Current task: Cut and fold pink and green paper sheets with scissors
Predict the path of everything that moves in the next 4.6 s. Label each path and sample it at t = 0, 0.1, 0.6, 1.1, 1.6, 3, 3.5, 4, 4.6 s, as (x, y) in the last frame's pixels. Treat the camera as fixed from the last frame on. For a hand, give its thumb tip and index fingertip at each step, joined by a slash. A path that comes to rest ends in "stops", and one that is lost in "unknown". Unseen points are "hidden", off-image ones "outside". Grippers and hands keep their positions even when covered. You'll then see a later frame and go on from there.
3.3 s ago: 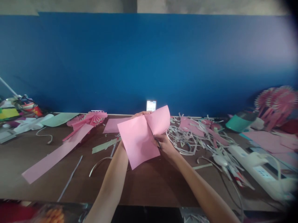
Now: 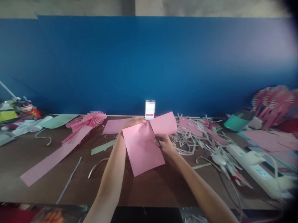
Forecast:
large pink paper sheet: hidden (143, 148) (143, 149) (144, 149) (143, 152) (128, 146) (132, 138) (140, 145) (144, 130)
black-handled scissors: (156, 139) (156, 139) (156, 139) (157, 139) (157, 139) (177, 128) (178, 127) (163, 134) (165, 133)
smaller pink paper piece: hidden (164, 124) (164, 124) (163, 124) (166, 128) (157, 146) stops
right hand: (153, 140)/(151, 140) (153, 140)/(151, 140) (153, 141)/(153, 142) (153, 140)/(155, 143) (153, 142)/(153, 142) (178, 127)/(171, 124) (178, 127)/(174, 123) (159, 139)/(159, 134) (160, 133)/(162, 130)

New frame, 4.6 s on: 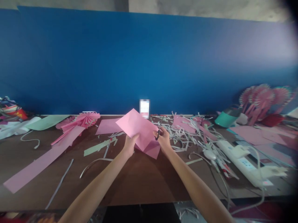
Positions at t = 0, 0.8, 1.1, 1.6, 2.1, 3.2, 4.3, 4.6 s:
large pink paper sheet: (138, 129) (133, 127) (132, 126) (133, 127) hidden (134, 128) (138, 132) (138, 132)
left hand: (140, 134)/(139, 130) (135, 133)/(133, 128) (134, 132)/(131, 127) (133, 132)/(130, 127) unknown
right hand: (154, 131)/(156, 129) (158, 137)/(156, 132) (155, 139)/(154, 135) (155, 139)/(153, 137) (155, 139)/(153, 136) (154, 139)/(153, 136) (155, 138)/(151, 134) (155, 138)/(151, 134)

